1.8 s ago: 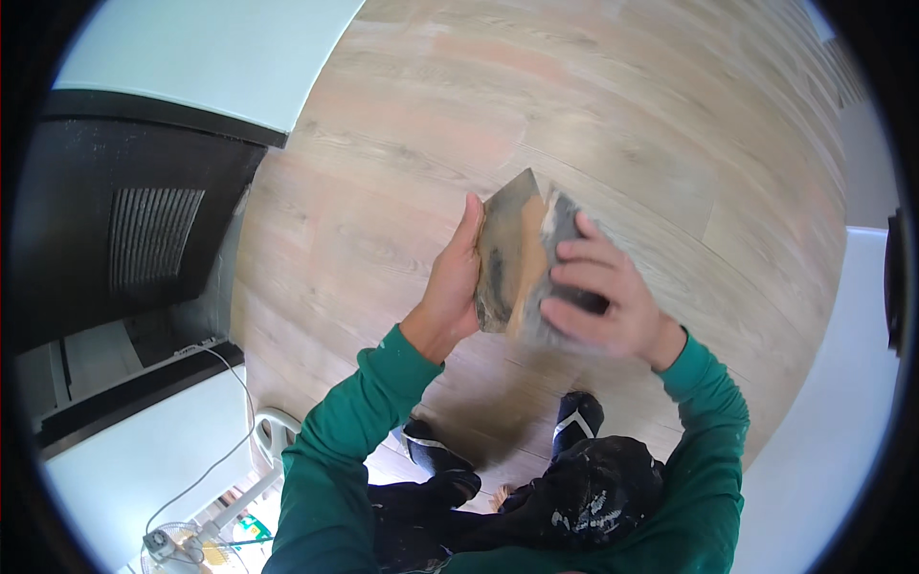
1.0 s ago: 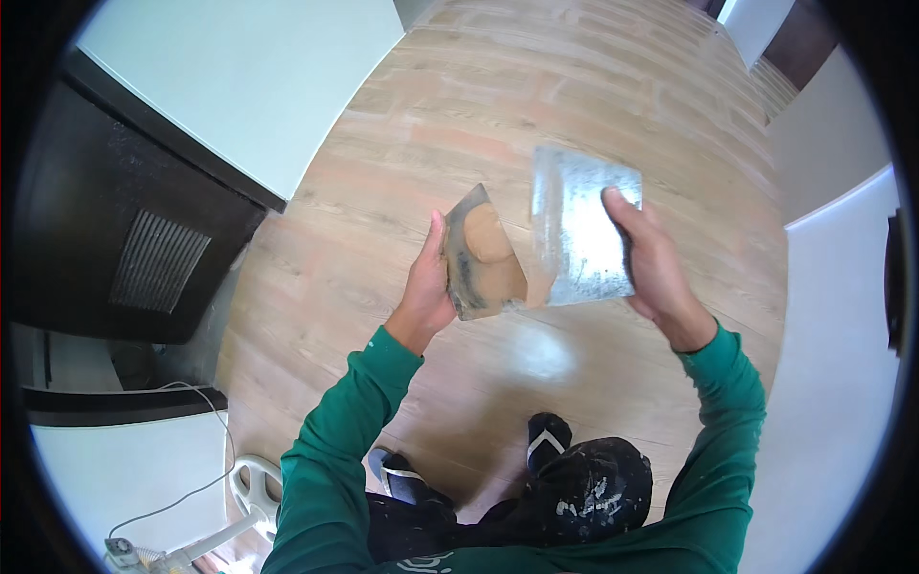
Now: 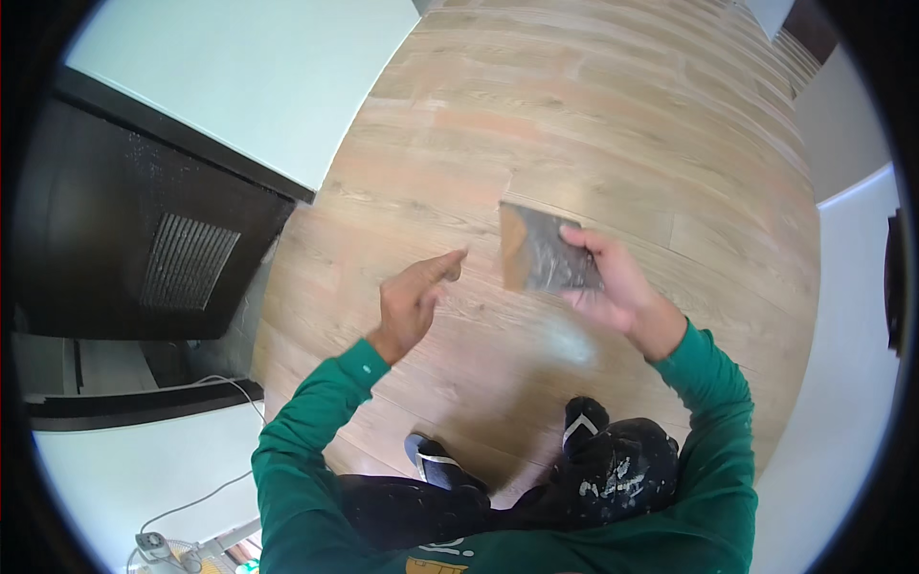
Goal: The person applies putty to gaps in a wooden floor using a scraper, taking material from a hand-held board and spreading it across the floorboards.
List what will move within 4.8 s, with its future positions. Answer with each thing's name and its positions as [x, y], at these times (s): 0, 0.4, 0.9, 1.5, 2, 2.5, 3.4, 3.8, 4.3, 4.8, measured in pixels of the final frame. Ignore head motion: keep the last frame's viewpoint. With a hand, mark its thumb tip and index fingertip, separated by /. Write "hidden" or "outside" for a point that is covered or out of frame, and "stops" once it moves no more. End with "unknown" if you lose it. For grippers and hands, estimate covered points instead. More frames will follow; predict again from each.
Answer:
putty-covered metal board: [452, 265] [419, 339] [417, 331] [423, 322] [425, 326] [437, 320] [493, 302] [428, 303] [384, 313] [362, 343]
gray metal scraper: [546, 250] [522, 190] [527, 200] [586, 224] [623, 246] [652, 278] [634, 246] [691, 243] [558, 190] [456, 183]
left hand: [441, 286]/[446, 261] [391, 313]/[420, 312] [390, 306]/[418, 306] [397, 295]/[424, 295] [401, 297]/[428, 299] [411, 293]/[440, 295] [456, 252]/[495, 260] [395, 264]/[426, 271] [354, 282]/[383, 287] [328, 320]/[356, 318]
right hand: [566, 229]/[538, 228] [535, 202]/[531, 194] [541, 222]/[535, 203] [600, 244]/[594, 225] [641, 265]/[634, 239] [666, 294]/[659, 270] [640, 267]/[630, 242] [689, 255]/[693, 250] [550, 202]/[565, 206] [453, 200]/[463, 202]

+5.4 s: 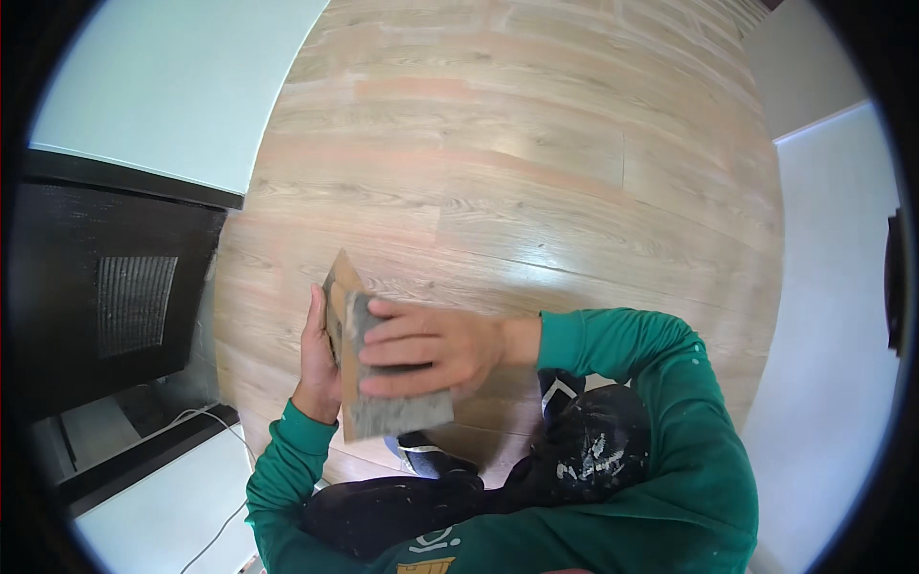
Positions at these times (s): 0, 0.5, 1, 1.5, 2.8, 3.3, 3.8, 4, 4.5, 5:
putty-covered metal board: [339, 304] [333, 344] [332, 341] [324, 348] [380, 323] [396, 349] [396, 351] [395, 345] [392, 337] [386, 340]
gray metal scraper: [392, 367] [585, 205] [568, 172] [405, 152] [465, 288] [474, 197] [468, 211] [485, 217] [425, 338] [477, 191]
left hand: [311, 289]/[360, 283] [285, 311]/[322, 296] [293, 317]/[323, 308] [277, 328]/[309, 315] [368, 342]/[374, 315] [355, 333]/[386, 324] [357, 333]/[389, 325] [353, 329]/[384, 319] [356, 308]/[397, 299] unknown
right hand: [421, 384]/[373, 376] [585, 222]/[583, 203] [561, 186]/[573, 191] [386, 168]/[406, 170] [477, 264]/[454, 271] [493, 205]/[465, 200] [491, 225]/[462, 218] [501, 231]/[473, 224] [450, 350]/[418, 357] [486, 193]/[479, 179]

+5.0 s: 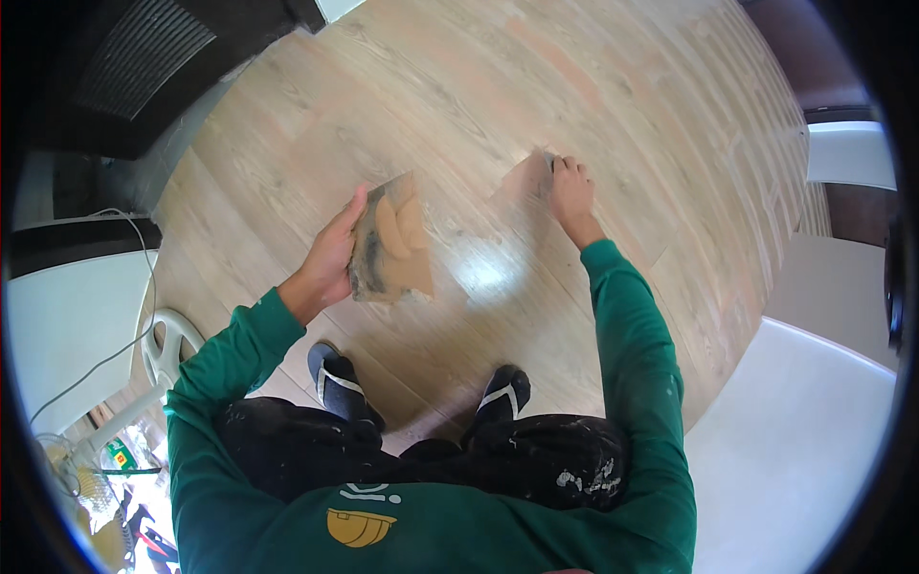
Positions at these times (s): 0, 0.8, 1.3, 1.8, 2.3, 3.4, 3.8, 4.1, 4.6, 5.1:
putty-covered metal board: [404, 250] [388, 249] [391, 253] [392, 250] [402, 265] [373, 253] [366, 259] [373, 255] [378, 260] [412, 248]
gray metal scraper: [547, 172] [544, 160] [529, 164] [472, 223] [455, 308] [549, 166] [527, 171] [489, 200] [489, 252] [518, 245]
right hand: [554, 180]/[556, 164] [554, 173]/[554, 155] [536, 182]/[539, 166] [480, 241]/[482, 221] [466, 345]/[452, 295] [559, 178]/[553, 164] [538, 182]/[538, 173] [497, 221]/[498, 208] [486, 276]/[477, 245] [525, 272]/[527, 237]

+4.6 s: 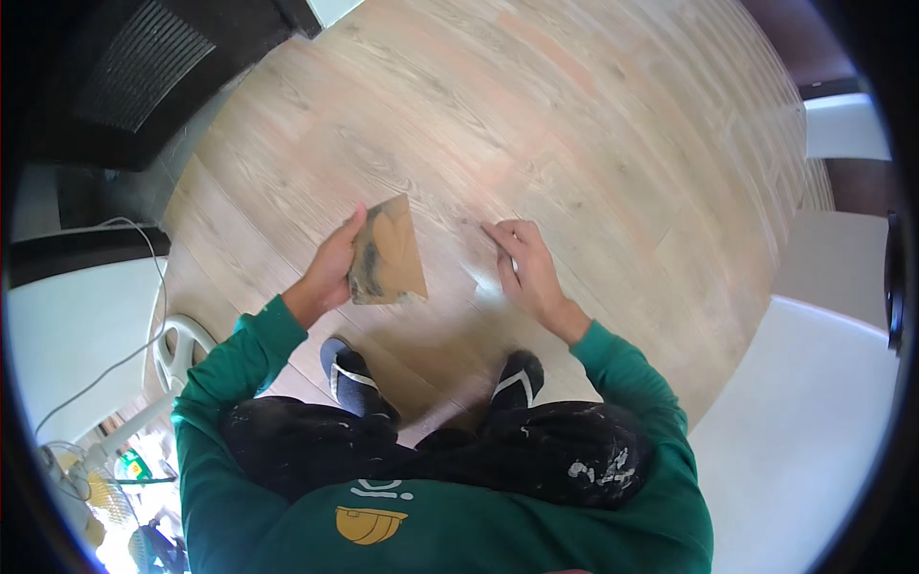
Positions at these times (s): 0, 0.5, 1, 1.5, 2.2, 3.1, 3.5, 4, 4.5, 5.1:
putty-covered metal board: [385, 254] [416, 237] [463, 235] [358, 219] [363, 210] [357, 208] [362, 206] [376, 209] [362, 212] [444, 219]
gray metal scraper: [495, 240] [522, 229] [523, 272] [544, 244] [544, 271] [614, 336] [610, 368] [611, 315] [543, 243] [589, 228]
left hand: [360, 207]/[396, 220] [368, 172]/[416, 183] [454, 289]/[482, 236] [348, 194]/[355, 206] [348, 181]/[358, 190] [341, 177]/[352, 183] [345, 173]/[355, 181] [353, 172]/[367, 180] [332, 175]/[353, 182] [415, 169]/[451, 180]
right hand: [493, 264]/[482, 233] [532, 256]/[531, 220] [559, 259]/[519, 241] [547, 262]/[552, 235] [547, 294]/[554, 269] [612, 360]/[622, 335] [618, 386]/[625, 365] [601, 331]/[609, 323] [523, 256]/[539, 258] [579, 251]/[584, 226]

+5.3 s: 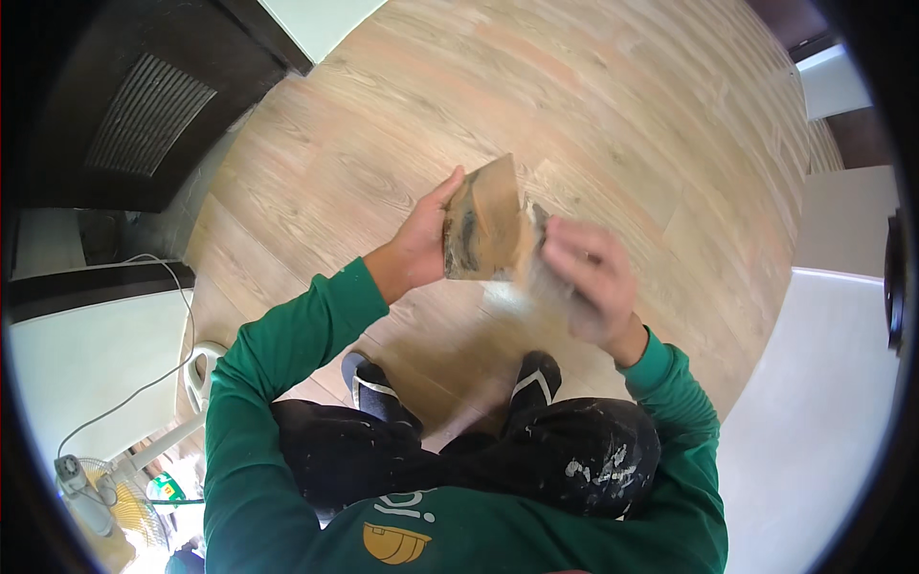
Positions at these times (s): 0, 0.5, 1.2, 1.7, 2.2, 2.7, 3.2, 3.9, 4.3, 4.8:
putty-covered metal board: [481, 222] [479, 213] [378, 164] [402, 167] [416, 180] [387, 175] [369, 176] [370, 186] [419, 218] [482, 279]
gray metal scraper: [553, 270] [588, 204] [516, 195] [577, 250] [669, 346] [589, 280] [519, 198] [623, 299] [651, 363] [552, 287]
left hand: [462, 168]/[508, 184] [453, 152]/[489, 166] [340, 138]/[372, 135] [365, 140]/[391, 139] [400, 147]/[424, 152] [361, 145]/[389, 146] [332, 155]/[359, 152] [356, 155]/[377, 153] [407, 180]/[433, 191] [475, 224]/[503, 241]
right hand: [556, 274]/[552, 242] [588, 227]/[569, 195] [525, 208]/[503, 199] [582, 263]/[562, 254] [672, 360]/[658, 345] [607, 297]/[592, 278] [522, 208]/[503, 199] [624, 312]/[612, 300] [658, 376]/[653, 356] [556, 308]/[542, 287]

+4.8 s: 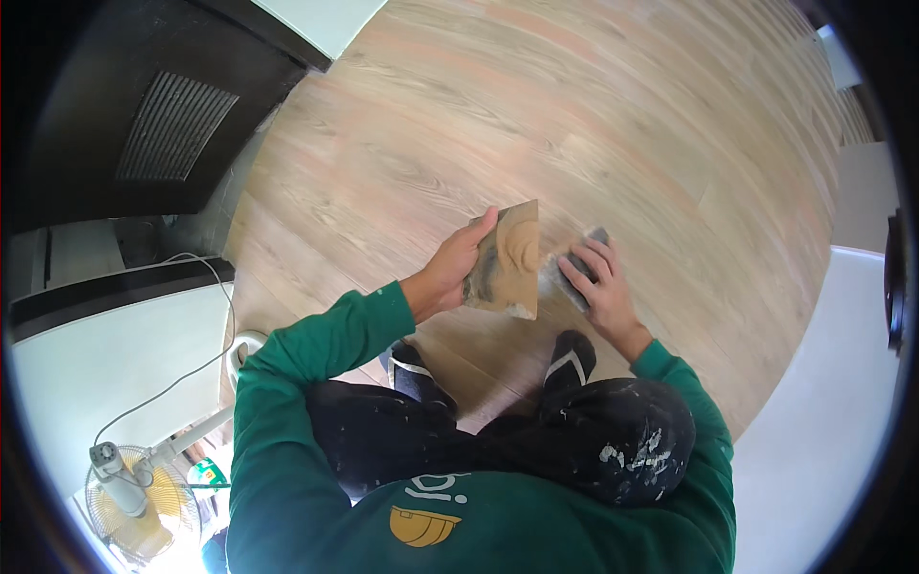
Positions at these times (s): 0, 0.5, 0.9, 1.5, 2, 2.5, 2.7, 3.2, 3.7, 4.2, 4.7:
putty-covered metal board: [504, 261] [378, 189] [376, 188] [401, 195] [368, 162] [385, 165] [391, 170] [441, 186] [409, 175] [382, 169] [385, 169]
gray metal scraper: [580, 267] [660, 304] [501, 194] [430, 207] [459, 124] [532, 179] [577, 188] [589, 213] [511, 135] [496, 127] [483, 113]
left hand: [493, 206]/[525, 222] [353, 158]/[383, 152] [338, 158]/[371, 151] [370, 166]/[407, 162] [325, 139]/[366, 130] [342, 140]/[380, 133] [351, 144]/[389, 139] [409, 142]/[442, 149] [375, 146]/[401, 148] [346, 150]/[372, 147] [347, 148]/[374, 145]
right hand: [586, 288]/[570, 267] [651, 315]/[669, 312] [479, 210]/[516, 205] [456, 215]/[414, 192] [479, 126]/[454, 121] [544, 177]/[524, 169] [591, 204]/[568, 188] [596, 229]/[574, 210] [528, 162]/[499, 157] [507, 147]/[488, 143] [492, 130]/[473, 127]

